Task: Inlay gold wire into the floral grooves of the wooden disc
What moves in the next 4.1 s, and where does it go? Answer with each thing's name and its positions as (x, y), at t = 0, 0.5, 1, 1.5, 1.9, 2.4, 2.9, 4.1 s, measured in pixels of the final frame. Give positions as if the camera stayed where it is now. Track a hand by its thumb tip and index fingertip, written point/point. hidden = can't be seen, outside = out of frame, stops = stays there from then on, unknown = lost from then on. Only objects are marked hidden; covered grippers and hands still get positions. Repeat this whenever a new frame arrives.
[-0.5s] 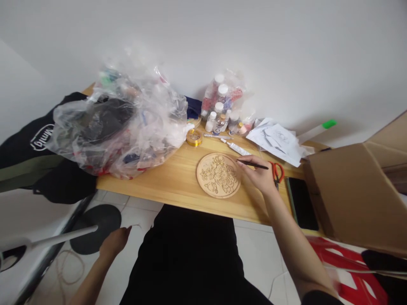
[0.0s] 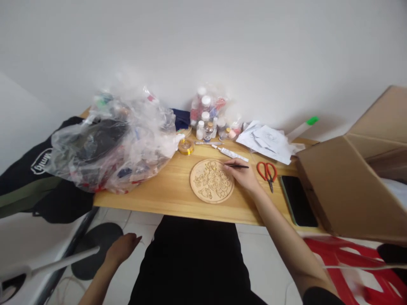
black tweezers: (236, 166) (240, 176) (246, 172) (236, 178) stops
left hand: (141, 237)/(136, 247) (149, 240)/(155, 235) (237, 244)/(239, 210) (239, 220)/(244, 209) (240, 222)/(245, 211) (240, 222)/(246, 211) (240, 222)/(246, 210) (239, 225)/(246, 213)
right hand: (223, 167)/(224, 166) (229, 171)/(229, 170) (230, 171)/(232, 169) (224, 177)/(223, 175) (222, 179)/(220, 176) (222, 179)/(221, 176) (223, 180)/(221, 176) (225, 176)/(222, 174)

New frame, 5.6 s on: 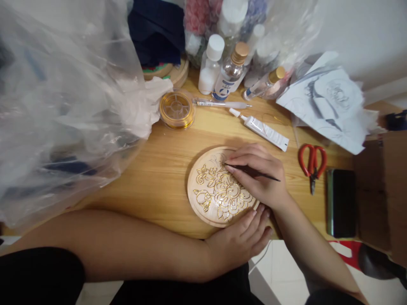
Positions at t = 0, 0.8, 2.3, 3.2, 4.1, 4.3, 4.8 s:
black tweezers: (252, 171) (252, 176) (282, 157) (280, 156) (256, 172) (254, 173) (253, 172)
left hand: (261, 246)/(272, 226) (261, 246)/(271, 227) (260, 260)/(265, 221) (221, 206)/(225, 168) (223, 202)/(223, 165) stops
right hand: (228, 168)/(227, 167) (229, 174)/(227, 171) (253, 150)/(250, 146) (251, 145)/(250, 142) (233, 165)/(234, 154) stops

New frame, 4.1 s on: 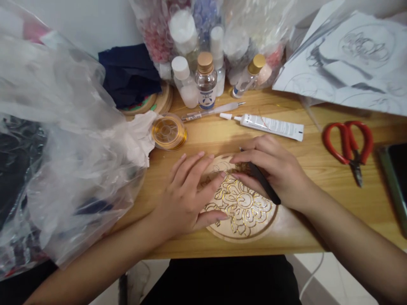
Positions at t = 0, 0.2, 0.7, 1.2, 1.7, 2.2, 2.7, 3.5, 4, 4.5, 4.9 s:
black tweezers: (261, 179) (259, 180) (258, 179) (320, 189) (282, 170) (267, 177) (252, 182) stops
left hand: (228, 219)/(225, 175) (228, 219)/(224, 176) (228, 218)/(224, 177) (233, 223)/(223, 177) (234, 225)/(223, 175) (234, 227)/(221, 176) (234, 227)/(221, 176) (234, 225)/(220, 176) (233, 225)/(220, 175) (234, 226)/(220, 176) (234, 221)/(220, 175)
right hand: (234, 175)/(231, 164) (232, 175)/(230, 164) (231, 174)/(230, 162) (274, 162)/(262, 152) (291, 192)/(259, 147) (254, 179)/(245, 170) (245, 180)/(240, 178) (245, 179)/(237, 178) (244, 179)/(238, 178) (242, 180)/(240, 178) (246, 181)/(242, 178)

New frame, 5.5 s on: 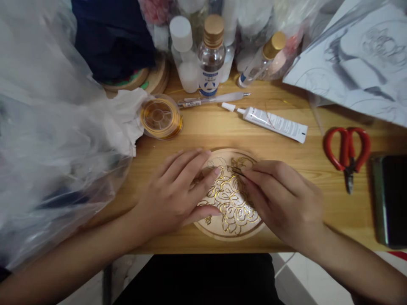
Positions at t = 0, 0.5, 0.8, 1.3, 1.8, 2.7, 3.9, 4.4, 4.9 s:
black tweezers: (252, 181) (246, 181) (246, 180) (245, 181) (244, 180) stops
right hand: (245, 176)/(243, 172) (243, 176)/(238, 172) (243, 176)/(238, 172) (243, 176)/(237, 175) stops

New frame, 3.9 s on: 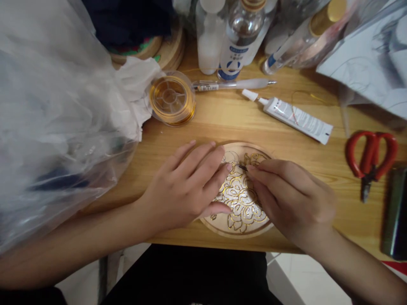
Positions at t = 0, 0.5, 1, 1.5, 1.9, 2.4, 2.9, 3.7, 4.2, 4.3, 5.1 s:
left hand: (231, 208)/(227, 166) (228, 208)/(228, 167) (230, 209)/(226, 168) (231, 212)/(227, 169) (231, 217)/(229, 171) (231, 218)/(228, 171) (232, 217)/(229, 171) (228, 215)/(227, 174) (229, 217)/(231, 174) (229, 218)/(231, 174) unknown

